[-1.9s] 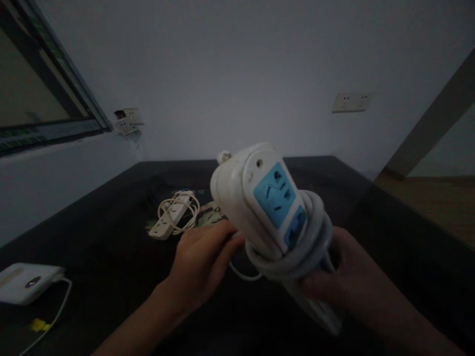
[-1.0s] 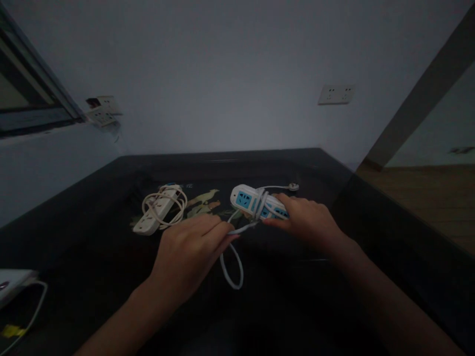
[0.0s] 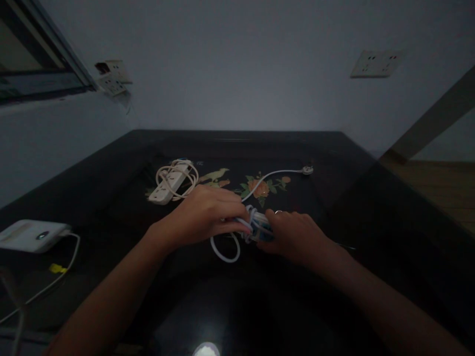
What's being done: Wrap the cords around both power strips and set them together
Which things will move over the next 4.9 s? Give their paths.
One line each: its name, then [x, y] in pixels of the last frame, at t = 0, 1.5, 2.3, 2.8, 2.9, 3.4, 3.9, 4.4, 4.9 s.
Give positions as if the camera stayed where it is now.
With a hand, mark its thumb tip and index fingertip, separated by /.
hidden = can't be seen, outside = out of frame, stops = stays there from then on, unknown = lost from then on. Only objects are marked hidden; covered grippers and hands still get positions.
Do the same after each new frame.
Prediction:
white power strips with blue sockets and cord: [256, 225] [304, 199] [319, 154] [259, 221] [255, 235] [244, 246] [325, 178] [463, 92] [429, 100]
left hand: [251, 231]/[243, 224] [276, 229]/[287, 225] [264, 211]/[259, 210] [251, 197]/[244, 197] [243, 184]/[239, 189] [245, 187]/[241, 203] [260, 213]/[265, 210] [230, 178]/[232, 173] [252, 204]/[250, 204]
right hand: [262, 241]/[269, 226] [325, 215]/[341, 127] [315, 175]/[332, 151] [282, 234]/[265, 206] [283, 245]/[258, 215] [277, 254]/[261, 211] [327, 215]/[338, 150] [395, 136]/[433, 136] [386, 136]/[409, 132]

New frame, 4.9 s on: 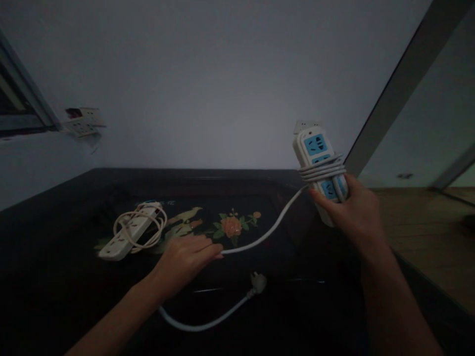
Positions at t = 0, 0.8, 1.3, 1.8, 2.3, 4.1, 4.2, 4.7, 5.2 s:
white power strips with blue sockets and cord: [323, 170] [255, 218] [228, 231] [228, 229] [223, 241] [247, 235] [263, 215] [264, 206] [226, 273]
left hand: [219, 252]/[218, 251] [185, 237]/[178, 235] [155, 217]/[147, 219] [160, 228]/[154, 226] [159, 251]/[155, 248] unknown
right hand: [309, 189]/[324, 184] [262, 234]/[268, 219] [239, 251]/[240, 224] [234, 249]/[243, 234] [234, 260]/[240, 243] [253, 258]/[252, 212] [263, 239]/[268, 200] [267, 223]/[280, 214] [247, 288]/[243, 262]

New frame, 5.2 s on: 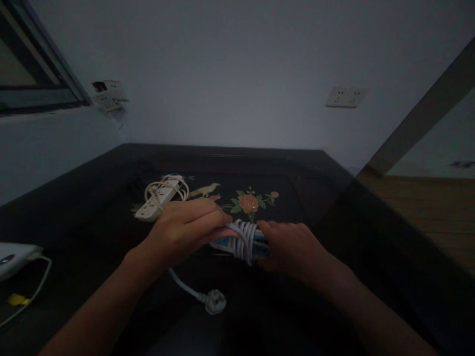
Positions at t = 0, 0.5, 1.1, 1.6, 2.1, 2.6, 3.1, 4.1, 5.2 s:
white power strips with blue sockets and cord: [246, 241] [222, 267] [229, 234] [243, 211] [242, 210] [238, 210] [241, 205] [242, 202] [233, 198]
left hand: [233, 232]/[228, 224] [235, 237]/[225, 230] [233, 223]/[247, 200] [241, 249]/[251, 209] [254, 248]/[259, 216] [243, 243]/[247, 204] [245, 236]/[245, 208] [250, 227]/[247, 208] [244, 219]/[240, 195]
right hand: [265, 257]/[262, 235] [247, 277]/[237, 245] [240, 264]/[234, 207] [242, 245]/[242, 209] [242, 241]/[239, 202] [241, 246]/[246, 189] [245, 235]/[250, 190] [250, 227]/[257, 186] [253, 224]/[253, 183]

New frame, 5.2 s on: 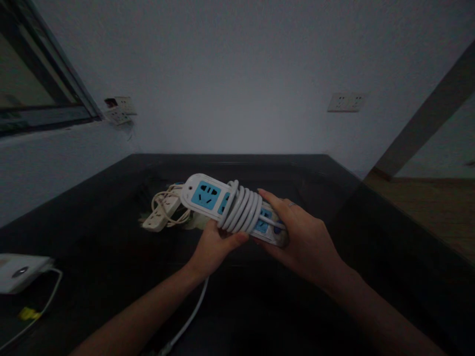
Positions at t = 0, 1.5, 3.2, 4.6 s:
white power strips with blue sockets and cord: [239, 209] [249, 231] [250, 216] [257, 207]
left hand: [251, 230]/[246, 205] [236, 237]/[228, 234] [240, 229]/[245, 220] [254, 247]/[255, 243]
right hand: [260, 235]/[259, 193] [267, 246]/[259, 217] [277, 242]/[272, 187] [269, 222]/[273, 199]

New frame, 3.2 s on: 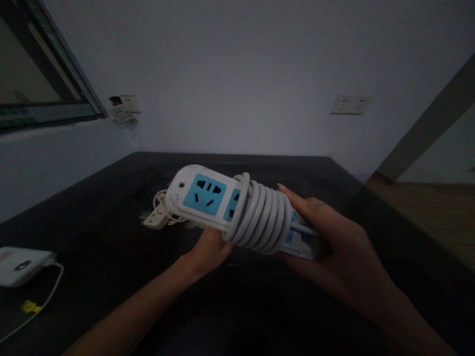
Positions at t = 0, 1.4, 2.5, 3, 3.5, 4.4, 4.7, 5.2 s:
white power strips with blue sockets and cord: [252, 216] [258, 207] [254, 209] [245, 237] [235, 242] [238, 249] [245, 262] [253, 242]
left hand: [241, 228]/[247, 220] [255, 247]/[256, 243] [243, 219]/[232, 216] [251, 233]/[229, 232] [250, 226]/[229, 229] [247, 218]/[256, 226] [254, 233]/[263, 235] [252, 241]/[257, 214]
right hand: [279, 241]/[276, 187] [271, 223]/[275, 199] [264, 225]/[270, 206] [250, 249]/[249, 228] [253, 244]/[247, 223] [254, 239]/[243, 217] [252, 238]/[239, 222] [268, 215]/[266, 198]

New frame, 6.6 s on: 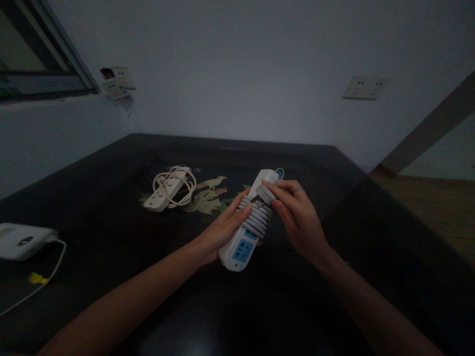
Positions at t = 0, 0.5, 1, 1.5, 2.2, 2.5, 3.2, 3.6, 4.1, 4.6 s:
white power strips with blue sockets and cord: [252, 218] [253, 219] [251, 216] [253, 215] [251, 218] [250, 217] [247, 215] [245, 214] [247, 208] [263, 225]
left hand: [253, 204]/[254, 190] [250, 201]/[254, 190] [252, 202]/[252, 186] [253, 203]/[256, 186] [248, 200]/[253, 193] [247, 199]/[251, 192] [245, 195]/[253, 189] [242, 193]/[250, 190] [241, 195]/[238, 183] [248, 203]/[256, 202]
right hand: [276, 198]/[259, 182] [270, 200]/[264, 191] [271, 203]/[259, 191] [270, 208]/[253, 194] [265, 211]/[255, 191] [264, 211]/[251, 192] [268, 213]/[251, 188] [264, 210]/[250, 179] [248, 253]/[261, 206] [270, 259]/[277, 216]

